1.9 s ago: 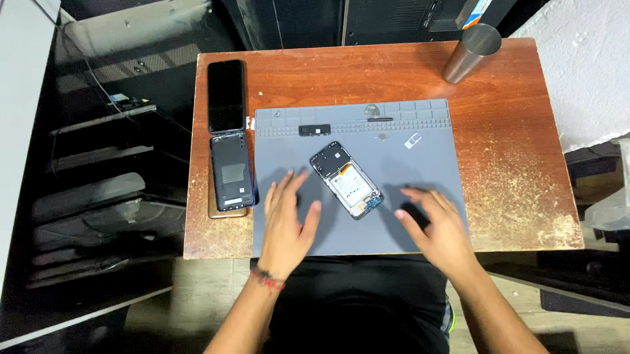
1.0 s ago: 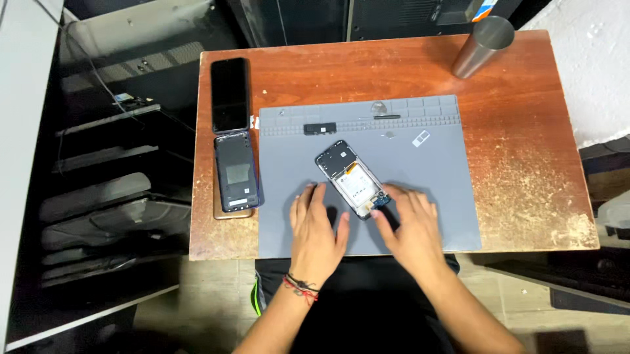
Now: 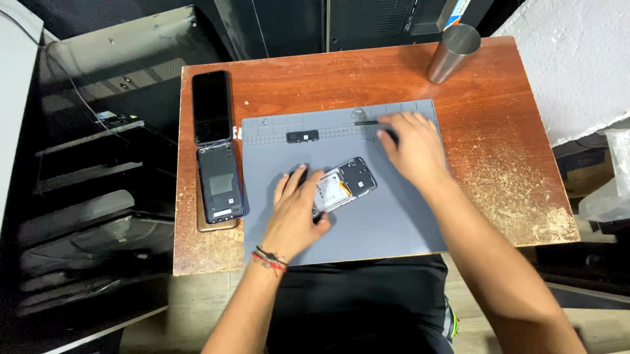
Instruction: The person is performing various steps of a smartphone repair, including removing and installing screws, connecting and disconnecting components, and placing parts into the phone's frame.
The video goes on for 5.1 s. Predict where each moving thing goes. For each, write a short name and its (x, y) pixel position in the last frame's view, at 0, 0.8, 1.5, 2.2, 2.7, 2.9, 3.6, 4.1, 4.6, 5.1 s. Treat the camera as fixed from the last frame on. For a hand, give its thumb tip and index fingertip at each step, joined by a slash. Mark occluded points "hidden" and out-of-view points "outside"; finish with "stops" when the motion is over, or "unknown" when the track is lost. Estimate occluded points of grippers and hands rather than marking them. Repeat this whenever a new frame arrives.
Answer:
small black precision screwdriver: (366, 123) (376, 184) (365, 187) (366, 190) (366, 189) (365, 188) hidden hidden hidden hidden
left hand: (325, 219)/(320, 172) (354, 187)/(355, 181) (347, 189)/(352, 185) (346, 190)/(352, 185) (346, 190)/(352, 187) (345, 190)/(351, 187) (350, 197)/(332, 184) (348, 194)/(340, 172) (348, 193)/(342, 168) (347, 193)/(341, 166)
right hand: (382, 135)/(381, 123) (358, 181)/(356, 178) (350, 185)/(351, 180) (348, 186)/(351, 182) (348, 186)/(352, 184) (346, 186)/(351, 184) (350, 188)/(342, 188) (349, 187)/(342, 184) stops

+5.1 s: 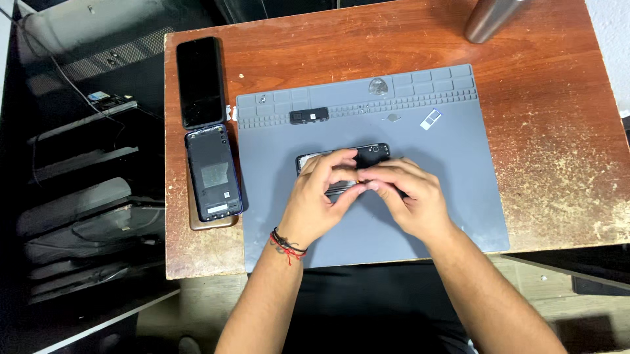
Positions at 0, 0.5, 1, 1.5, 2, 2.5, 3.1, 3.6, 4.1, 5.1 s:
small black precision screwdriver: hidden hidden hidden (385, 176) (409, 160) (415, 157) (413, 155) (405, 166) (399, 171) (393, 173)
left hand: (363, 187)/(356, 154) (362, 187)/(357, 155) (363, 189)/(358, 155) (354, 190)/(357, 163) (359, 184)/(357, 187) (355, 158)/(347, 153) (358, 104)/(349, 107) (384, 162)/(385, 156) (383, 181)/(385, 172) (377, 185)/(387, 167)
right hand: (368, 180)/(360, 175) (370, 181)/(361, 175) (369, 183)/(359, 177) (379, 174)/(374, 163) (401, 158)/(402, 147) (408, 157)/(408, 144) (407, 154)/(405, 142) (389, 166)/(403, 157) (382, 172)/(401, 168) (377, 174)/(392, 172)

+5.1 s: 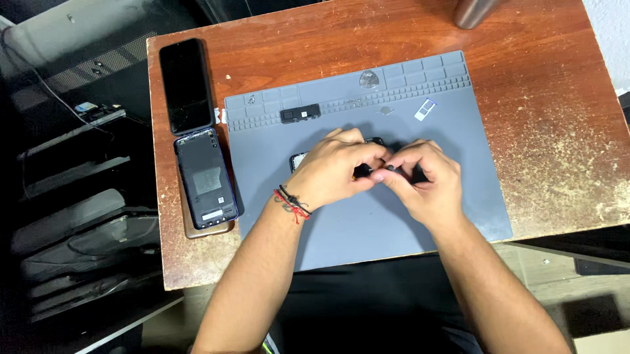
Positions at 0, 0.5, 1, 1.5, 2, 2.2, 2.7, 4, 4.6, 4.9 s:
small black precision screwdriver: (390, 168) (387, 172) (389, 174) (394, 179) (393, 178) (397, 178) (396, 178) (431, 149) (426, 150) (426, 150)
left hand: (375, 181)/(384, 162) (376, 176)/(389, 148) (374, 185)/(386, 154) (384, 186)/(393, 151) (381, 184)/(393, 136) (382, 184)/(396, 137) (382, 183)/(397, 140) (376, 178)/(373, 181) (379, 173)/(374, 177) (378, 173)/(372, 170)
right hand: (374, 170)/(389, 167) (387, 172)/(375, 168) (380, 179)/(391, 158) (376, 185)/(380, 174) (378, 183)/(380, 172) (383, 177)/(380, 171) (381, 179)/(380, 172) (432, 148)/(430, 137) (426, 151)/(422, 138) (424, 151)/(421, 138)

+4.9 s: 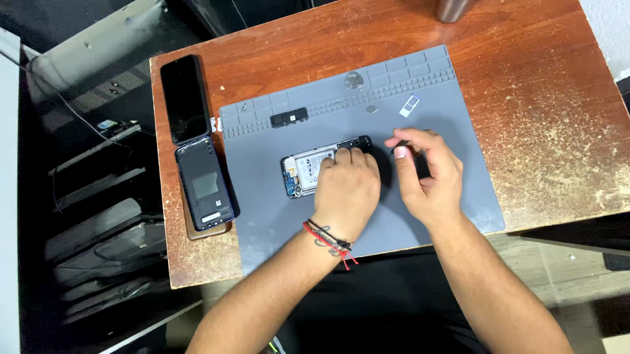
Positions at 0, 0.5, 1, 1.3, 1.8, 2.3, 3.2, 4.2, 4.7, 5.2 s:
small black precision screwdriver: (402, 145) (399, 145) (400, 143) (399, 144) (396, 145) (393, 156) (390, 160) (383, 166) (377, 165) (379, 162)
left hand: (365, 169)/(360, 168) (368, 176)/(358, 170) (341, 129)/(328, 116) (331, 110)/(324, 106) (327, 103)/(324, 106) (381, 174)/(378, 164) (376, 168)/(378, 168) (375, 171)/(376, 174) (375, 178)/(377, 145) (374, 174)/(383, 133)
right hand: (401, 145)/(395, 132) (400, 145)/(393, 134) (400, 146)/(395, 130) (399, 146)/(393, 131) (397, 146)/(389, 133) (380, 157)/(395, 150) (374, 160)/(394, 159) (370, 167)/(388, 164) (376, 161)/(365, 159) (375, 159)/(367, 156)

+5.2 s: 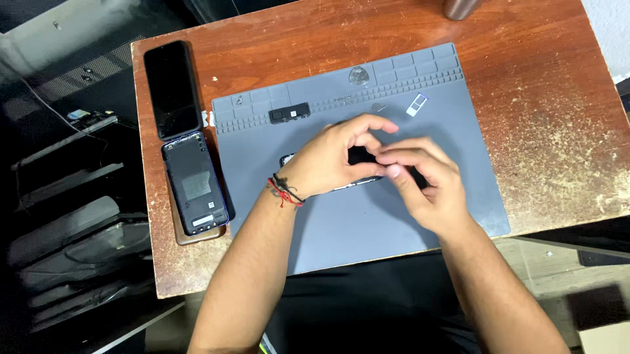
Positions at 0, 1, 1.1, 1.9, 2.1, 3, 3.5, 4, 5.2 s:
small black precision screwdriver: (392, 164) (393, 171) (395, 169) hidden hidden (390, 153) hidden hidden (360, 101)
left hand: (383, 176)/(395, 134) (388, 180)/(397, 135) (390, 177)/(399, 137) (368, 179)/(358, 157) (363, 174)/(351, 147) (362, 172)/(340, 155) stops
right hand: (387, 161)/(378, 157) (380, 171)/(380, 160) (384, 167)/(380, 159) (391, 190)/(394, 184) (389, 183)/(398, 186) (393, 182)/(394, 169) (391, 176)/(397, 176) (382, 183)/(389, 170) (347, 99)/(350, 97)

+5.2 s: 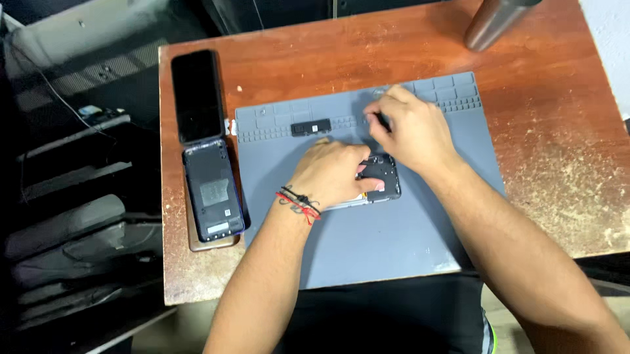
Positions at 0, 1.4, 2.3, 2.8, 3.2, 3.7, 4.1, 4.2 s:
small black precision screwdriver: (382, 120) (419, 172) (414, 172) (415, 174) (419, 176) stops
left hand: (377, 186)/(358, 174) (401, 172)/(405, 182) (400, 184)/(404, 155) (407, 190)/(414, 145) (403, 186)/(418, 137) (406, 187)/(418, 144) (408, 189)/(413, 155) (411, 187)/(411, 157)
right hand: (370, 117)/(372, 115) (404, 175)/(420, 168) (412, 170)/(403, 170) (406, 178)/(405, 171) (404, 184)/(406, 176) (405, 184)/(403, 175) (406, 181)/(402, 178) (403, 186)/(402, 180)

